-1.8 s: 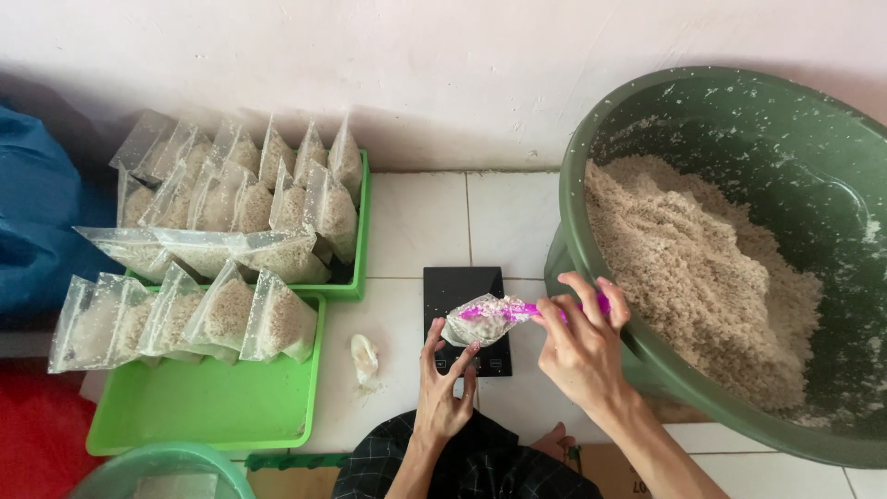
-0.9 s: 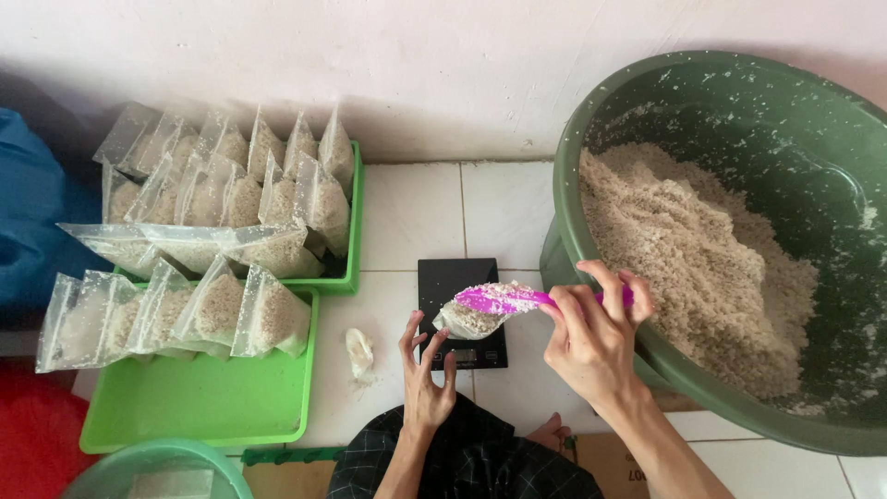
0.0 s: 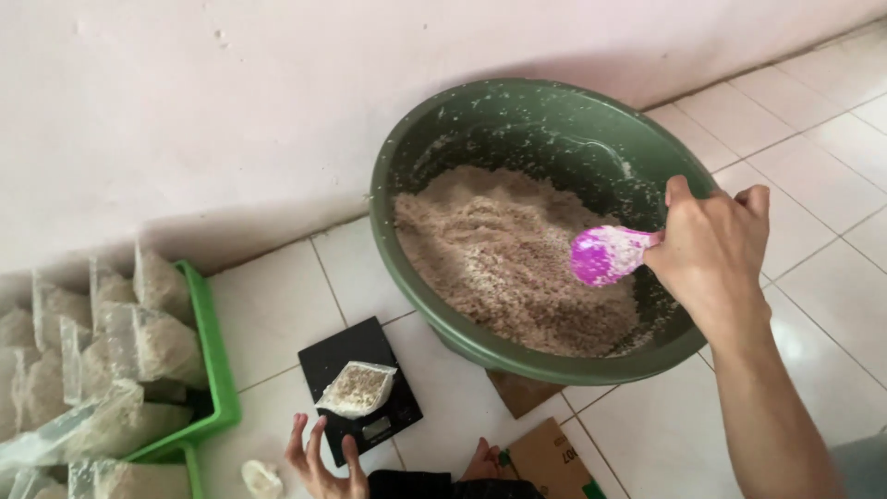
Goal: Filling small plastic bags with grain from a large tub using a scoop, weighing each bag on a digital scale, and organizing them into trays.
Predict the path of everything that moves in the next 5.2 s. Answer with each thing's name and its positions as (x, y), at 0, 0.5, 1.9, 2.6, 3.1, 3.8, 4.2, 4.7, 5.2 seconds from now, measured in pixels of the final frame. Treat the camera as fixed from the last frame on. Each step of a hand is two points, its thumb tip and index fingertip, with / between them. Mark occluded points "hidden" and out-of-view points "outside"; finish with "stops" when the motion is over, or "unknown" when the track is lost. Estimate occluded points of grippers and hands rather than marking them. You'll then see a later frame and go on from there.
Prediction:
pink plastic scoop: (646, 244) (623, 266) (614, 278) stops
left hand: (350, 439)/(324, 421) (370, 403)/(344, 393) (315, 387)/(291, 376) (308, 423)/(285, 419) (305, 408)/(285, 401) (294, 413)/(277, 403) (294, 418)/(290, 401) (292, 414)/(294, 407) (316, 413)/(299, 394)
right hand: (662, 238)/(671, 199) (598, 256)/(591, 231) (453, 411)/(432, 397) (353, 445)/(360, 371) (330, 438)/(359, 376) (332, 440)/(355, 371) (348, 395)/(352, 388) (362, 377)/(360, 387) (350, 387)/(349, 383)

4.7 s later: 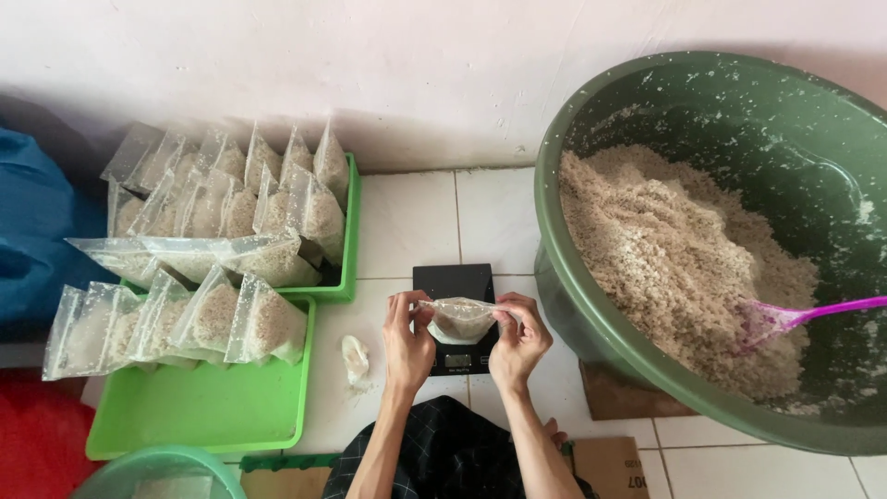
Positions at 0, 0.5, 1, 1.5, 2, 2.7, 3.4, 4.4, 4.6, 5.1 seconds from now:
small clear zip bag of grain: (459, 320) (459, 315) (460, 320) (459, 323) (460, 320) (460, 321) (460, 319) (470, 327) (496, 314) (496, 314)
left hand: (426, 307)/(430, 302) (450, 313)/(443, 292) (433, 306)/(449, 297) (434, 311)/(452, 300) (429, 305)/(439, 307) (434, 309)/(432, 316) (439, 314)/(434, 322) (465, 305)/(477, 306) (553, 267)/(549, 284) (714, 228)/(715, 213)
right hand: (494, 302)/(491, 309) (485, 305)/(484, 301) (481, 306)/(480, 312) (483, 308)/(483, 315) (481, 308)/(484, 303) (484, 319)/(491, 322) (445, 333)/(461, 340) (492, 319)/(489, 321) (590, 273)/(587, 278) (740, 240)/(747, 238)

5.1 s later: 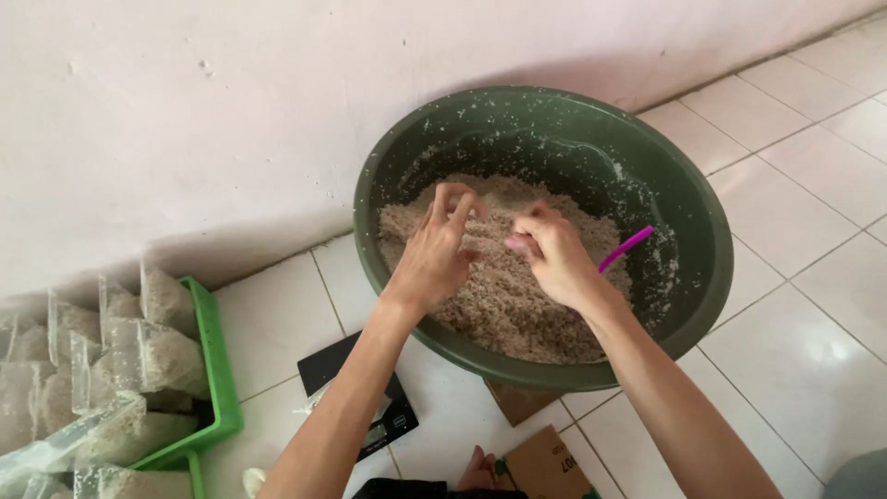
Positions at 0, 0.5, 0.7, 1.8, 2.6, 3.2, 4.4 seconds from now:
small clear zip bag of grain: (337, 399) (337, 399) (337, 399) (337, 399) (337, 399) (337, 399) (323, 431)
left hand: (484, 250)/(478, 238) (497, 230)/(494, 226) (495, 238)/(508, 218) (499, 202)/(473, 149) (484, 216)/(459, 141) (498, 245)/(492, 227) (294, 435)/(300, 406)
right hand: (516, 247)/(517, 246) (508, 244)/(515, 249) (518, 238)/(520, 240) (534, 256)/(524, 179) (532, 244)/(518, 237) (525, 274)/(501, 237) (346, 419)/(339, 418)

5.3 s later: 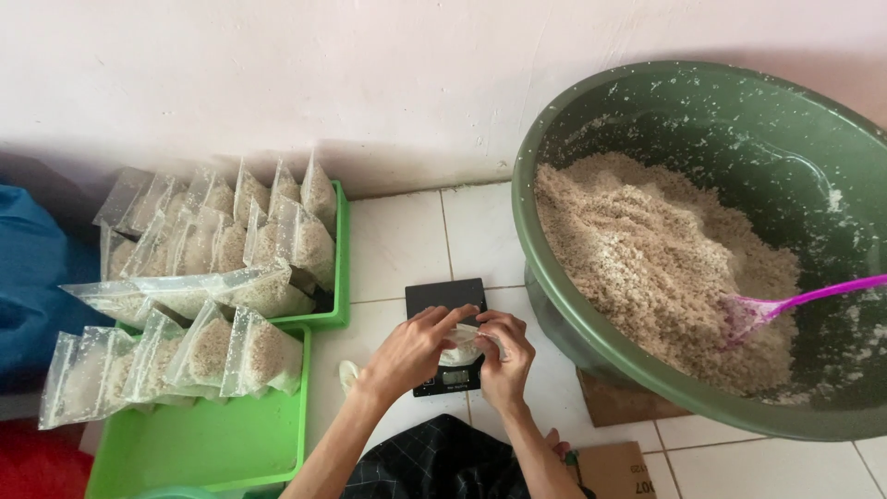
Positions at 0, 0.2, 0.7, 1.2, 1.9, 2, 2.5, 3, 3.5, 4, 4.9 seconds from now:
left hand: (446, 343)/(472, 304) (444, 335)/(475, 302) (438, 343)/(466, 304) (432, 342)/(451, 297) (441, 345)/(465, 300) (443, 346)/(468, 295) (447, 342)/(476, 293) (448, 342)/(481, 296) (462, 344)/(491, 297) (462, 346)/(475, 307) (448, 346)/(463, 303)
right hand: (475, 337)/(474, 338) (466, 333)/(471, 340) (463, 338)/(471, 346) (476, 334)/(482, 340) (469, 336)/(477, 341) (469, 336)/(476, 341) (469, 338)/(480, 339) (482, 334)/(492, 337) (482, 334)/(490, 340) (484, 330)/(490, 337) (485, 335)/(492, 331)

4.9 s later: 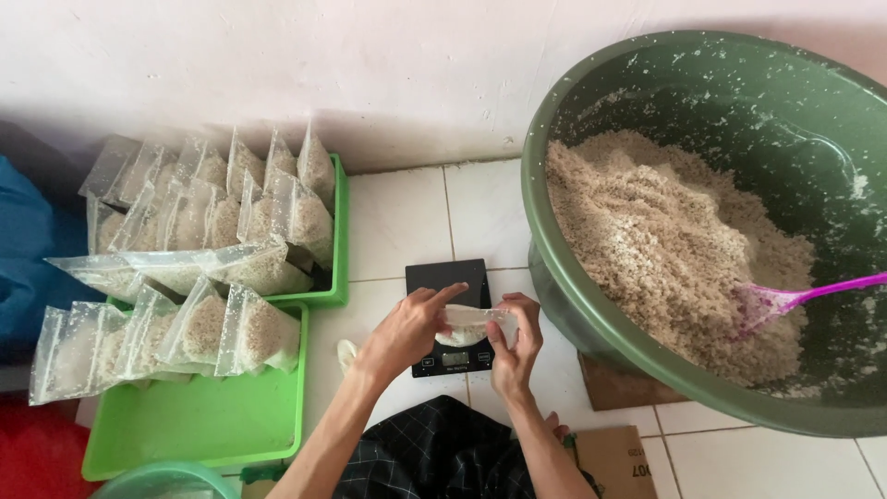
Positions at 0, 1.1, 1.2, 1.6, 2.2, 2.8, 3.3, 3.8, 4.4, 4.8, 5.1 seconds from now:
left hand: (446, 328)/(462, 285) (418, 351)/(411, 324) (416, 349)/(411, 325) (463, 358)/(435, 296) (444, 323)/(436, 313) (444, 320)/(441, 319) (454, 331)/(445, 326) (461, 337)/(452, 321) (464, 333)/(453, 325) (462, 329)/(456, 326) (457, 322)/(456, 328)
right hand: (485, 318)/(492, 313) (509, 330)/(506, 310) (510, 338)/(506, 311) (503, 339)/(501, 311) (480, 323)/(489, 313) (470, 319)/(480, 321) (460, 327)/(470, 324) stops

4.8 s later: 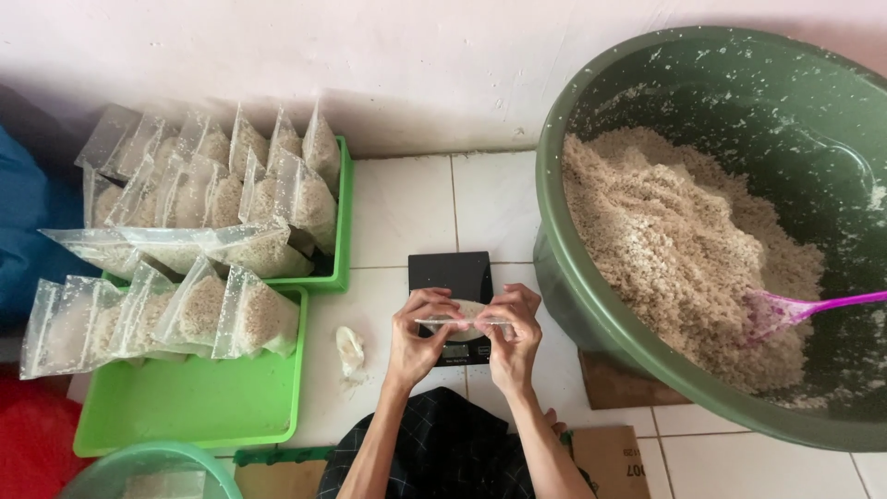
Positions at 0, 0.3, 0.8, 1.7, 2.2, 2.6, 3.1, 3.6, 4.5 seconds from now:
small clear zip bag of grain: (463, 320) (462, 321) (463, 322) (460, 317) (458, 315) (461, 315) (461, 317) (284, 390) (27, 430)
left hand: (469, 322)/(463, 319) (464, 315)/(463, 321) (465, 320)/(469, 323) (439, 316)/(437, 317) (447, 322)/(435, 305) (473, 349)/(442, 285) (467, 340)/(454, 296) (328, 398)/(288, 358) (90, 419)/(29, 440)
right hand: (469, 315)/(474, 322) (469, 314)/(474, 322) (465, 316)/(476, 324) (485, 309)/(491, 314) (491, 307)/(499, 309) (508, 337)/(515, 311) (503, 335)/(504, 314) (488, 338)/(485, 316) (497, 319)/(498, 303)

